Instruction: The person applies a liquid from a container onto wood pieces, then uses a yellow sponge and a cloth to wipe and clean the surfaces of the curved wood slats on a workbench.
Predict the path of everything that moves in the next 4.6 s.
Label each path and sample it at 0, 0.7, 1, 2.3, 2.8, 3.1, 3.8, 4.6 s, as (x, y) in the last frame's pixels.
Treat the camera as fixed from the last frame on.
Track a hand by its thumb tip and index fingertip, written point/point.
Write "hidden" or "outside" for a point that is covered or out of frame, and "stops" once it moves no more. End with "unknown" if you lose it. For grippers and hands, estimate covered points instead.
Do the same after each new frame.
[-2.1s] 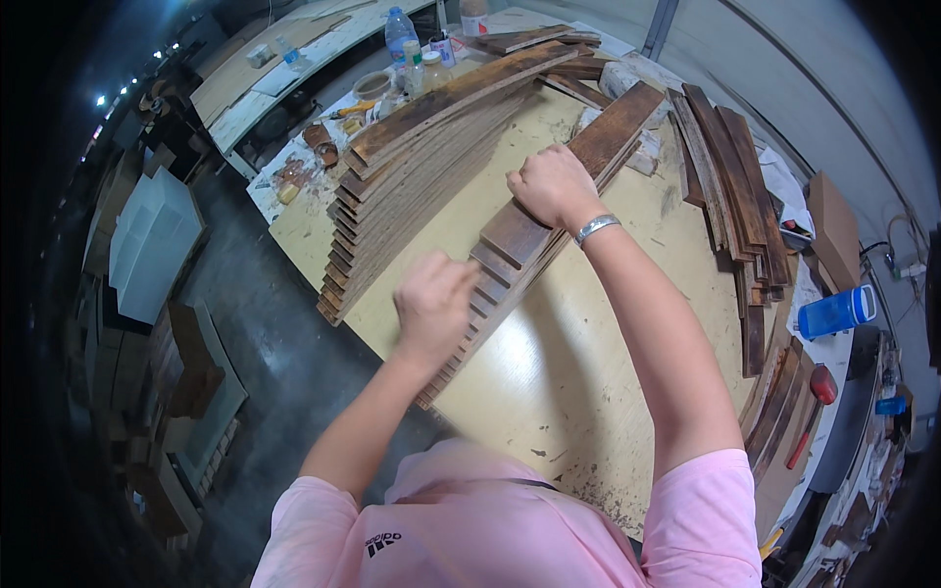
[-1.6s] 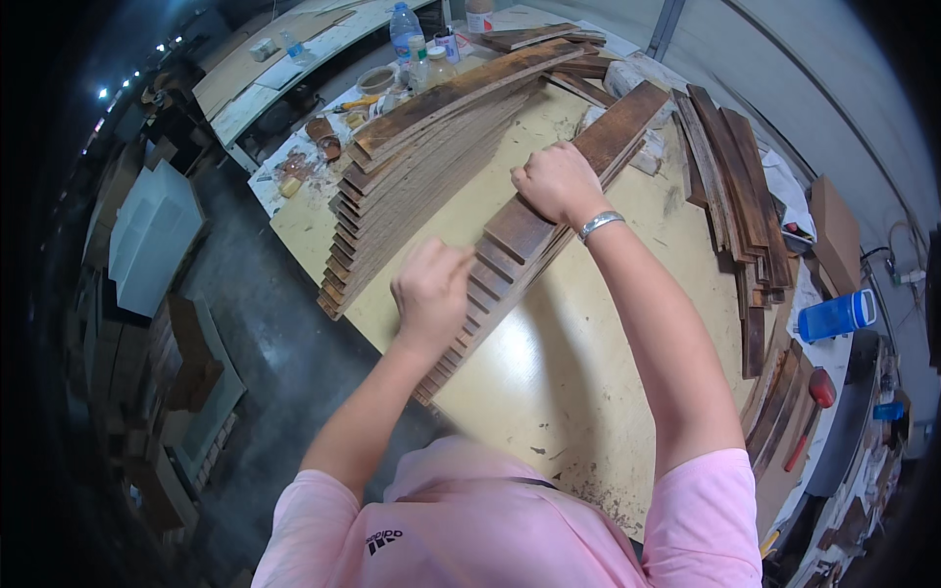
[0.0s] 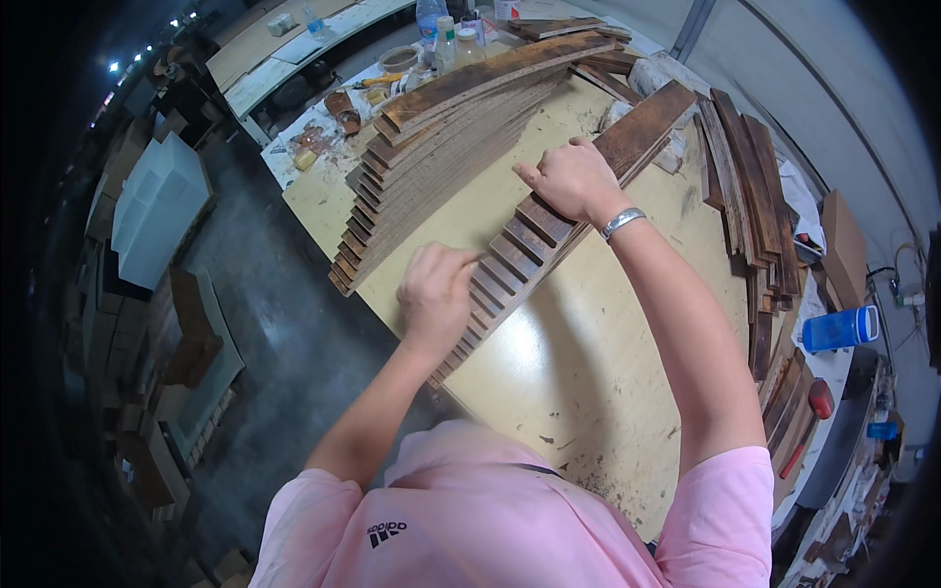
left hand: (466, 268)/(469, 259) (488, 296)/(492, 290) (486, 295)/(488, 293) (465, 299)/(464, 294) (483, 324)/(484, 319) (470, 321)/(470, 316) (469, 323)/(470, 318) (467, 328)/(468, 321)

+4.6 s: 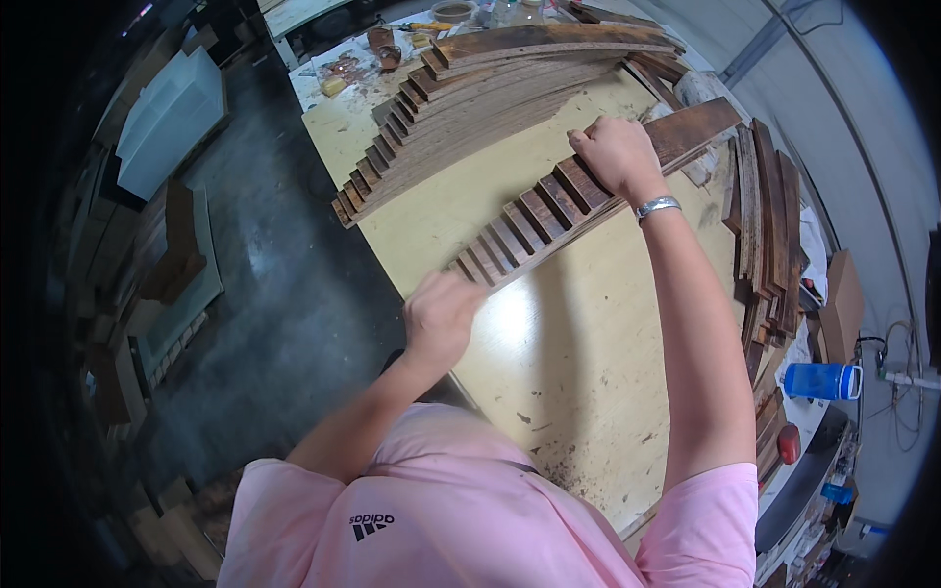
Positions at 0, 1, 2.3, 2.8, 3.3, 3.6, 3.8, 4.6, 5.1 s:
thin metal scraper blade: hidden hidden (431, 290) (430, 282) (429, 274) (428, 269) (428, 266) (416, 274) (408, 278)
left hand: (470, 281)/(474, 274) (470, 292)/(473, 291) (428, 302)/(427, 294) (459, 290)/(453, 288) (448, 283)/(444, 283) (446, 287)/(439, 292) (435, 276)/(427, 279) (438, 291)/(429, 295) (408, 284)/(402, 287)
right hand: (577, 133)/(597, 154) (578, 132)/(602, 148) (526, 178)/(537, 138) (486, 266)/(484, 266) (470, 264)/(475, 262) (468, 268)/(474, 257) (474, 269)/(478, 259) (493, 264)/(485, 266) (481, 271)/(478, 259)

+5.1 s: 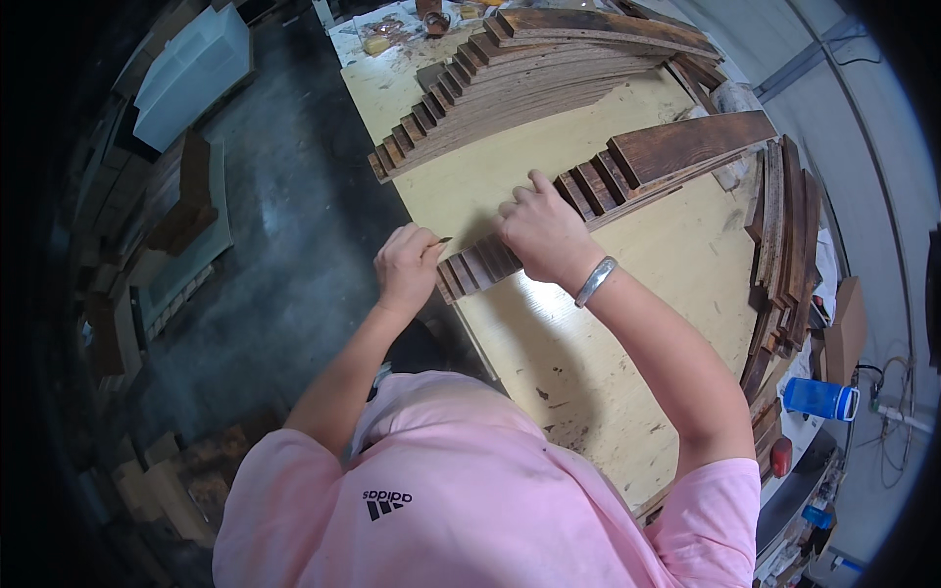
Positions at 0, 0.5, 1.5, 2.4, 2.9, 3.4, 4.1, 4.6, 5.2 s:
thin metal scraper blade: (443, 241) (441, 242) hidden hidden hidden hidden (430, 288) (408, 271) (396, 170)
left hand: (442, 247)/(436, 249) (449, 255)/(442, 256) (445, 264)/(439, 266) (434, 275)/(432, 280) (445, 296)/(439, 298) (437, 295)/(431, 296) (451, 288)/(441, 293) (425, 269)/(422, 275) (403, 169)/(412, 185)
right hand: (518, 241)/(517, 230) (503, 256)/(495, 245) (511, 255)/(500, 245) (502, 255)/(493, 239) (505, 259)/(493, 240) (503, 259)/(493, 237) (503, 254)/(493, 237) (480, 245)/(484, 243) (501, 271)/(490, 249)

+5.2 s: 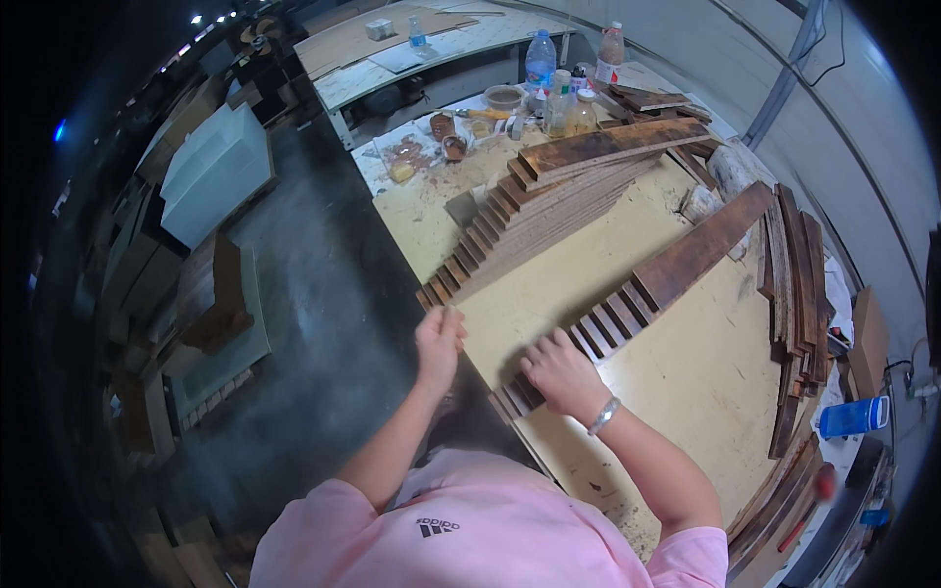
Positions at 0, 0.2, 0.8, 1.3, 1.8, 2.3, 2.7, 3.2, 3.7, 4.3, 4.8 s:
yellow sponge: (401, 172) (401, 172) (401, 172) (401, 172) (401, 172) (409, 179) (422, 148) (607, 277) (640, 301) (661, 323) (611, 251)
thin metal scraper blade: (445, 309) (422, 251) (433, 224) stops
left hand: (452, 307)/(462, 321) (421, 251)/(433, 262) (490, 233)/(506, 238) (590, 314)/(612, 280) (435, 220)/(442, 218) (407, 187)/(401, 170) (420, 150)/(424, 146) (597, 295)/(594, 258) (624, 313)/(622, 276) (636, 330)/(645, 297) (605, 276)/(603, 245)
right hand: (548, 388)/(537, 370) (552, 392)/(540, 375) (572, 356)/(596, 342) (671, 306)/(701, 290) (713, 273)/(730, 253) (690, 257)/(697, 255) (682, 252)/(692, 255) (652, 235)/(663, 251) stops

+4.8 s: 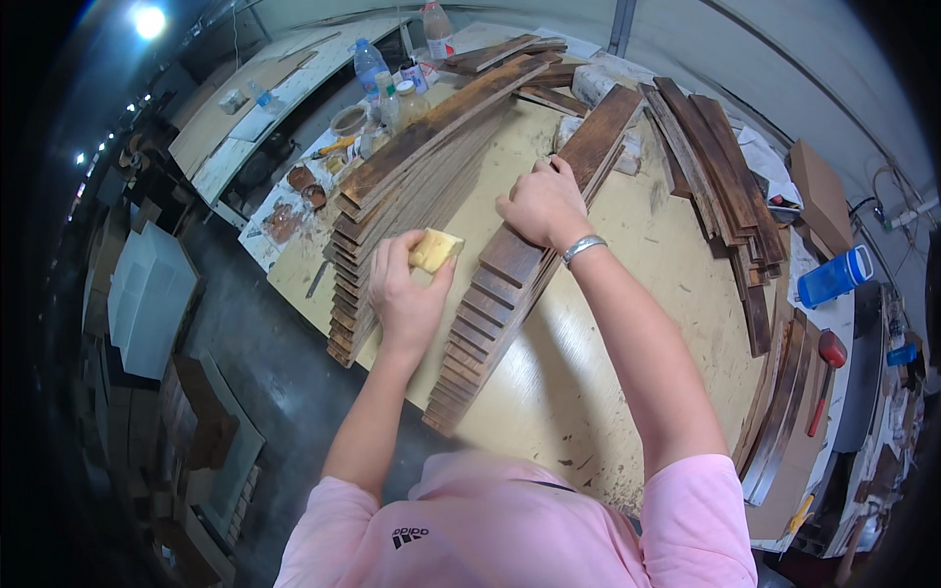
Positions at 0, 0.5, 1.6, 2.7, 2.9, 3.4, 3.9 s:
yellow sponge: (434, 251) (458, 279) (496, 356) (434, 320) (469, 365) (450, 354) (471, 399)
left hand: (455, 270)/(435, 243) (466, 297)/(451, 268) (494, 353)/(478, 326) (454, 341)/(434, 305) (471, 361)/(458, 327) (469, 361)/(451, 332) (483, 400)/(469, 370)

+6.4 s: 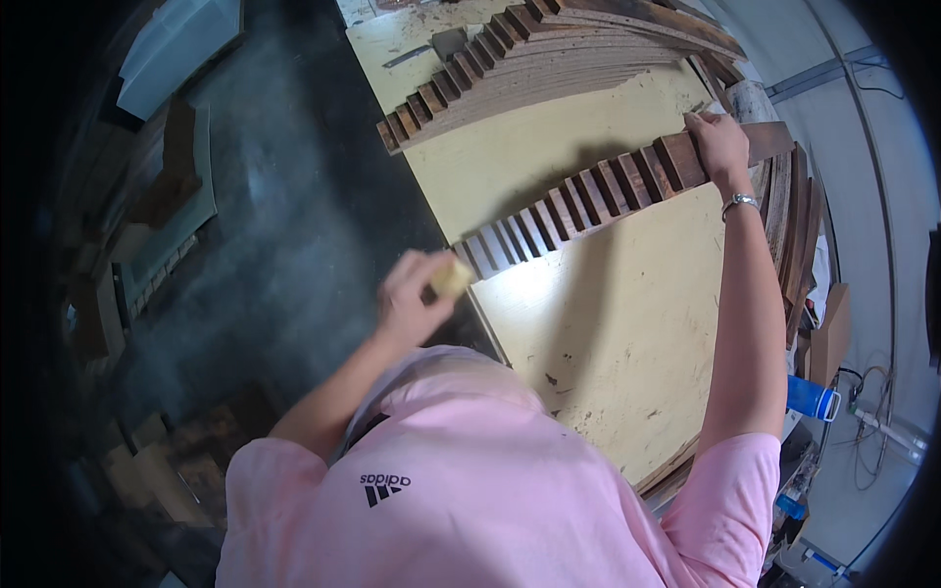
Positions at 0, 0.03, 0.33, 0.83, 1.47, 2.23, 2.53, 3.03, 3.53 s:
yellow sponge: (451, 276) (442, 246) (451, 309) (482, 233) (495, 243) (522, 186) (497, 178) (501, 206) (486, 197)
left hand: (448, 292)/(451, 259) (445, 274)/(444, 241) (441, 318)/(452, 288) (475, 264)/(485, 226) (474, 250)/(507, 224) (505, 195)/(529, 164) (485, 194)/(501, 159) (486, 213)/(511, 188) (470, 206)/(493, 178)
right hand: (687, 115)/(695, 133) (687, 114)/(696, 133) (686, 116)/(693, 136) (687, 116)/(692, 133) (682, 116)/(687, 134) (681, 122)/(685, 134) (680, 123)/(683, 133) (660, 111)/(663, 116) (639, 118)/(647, 134)

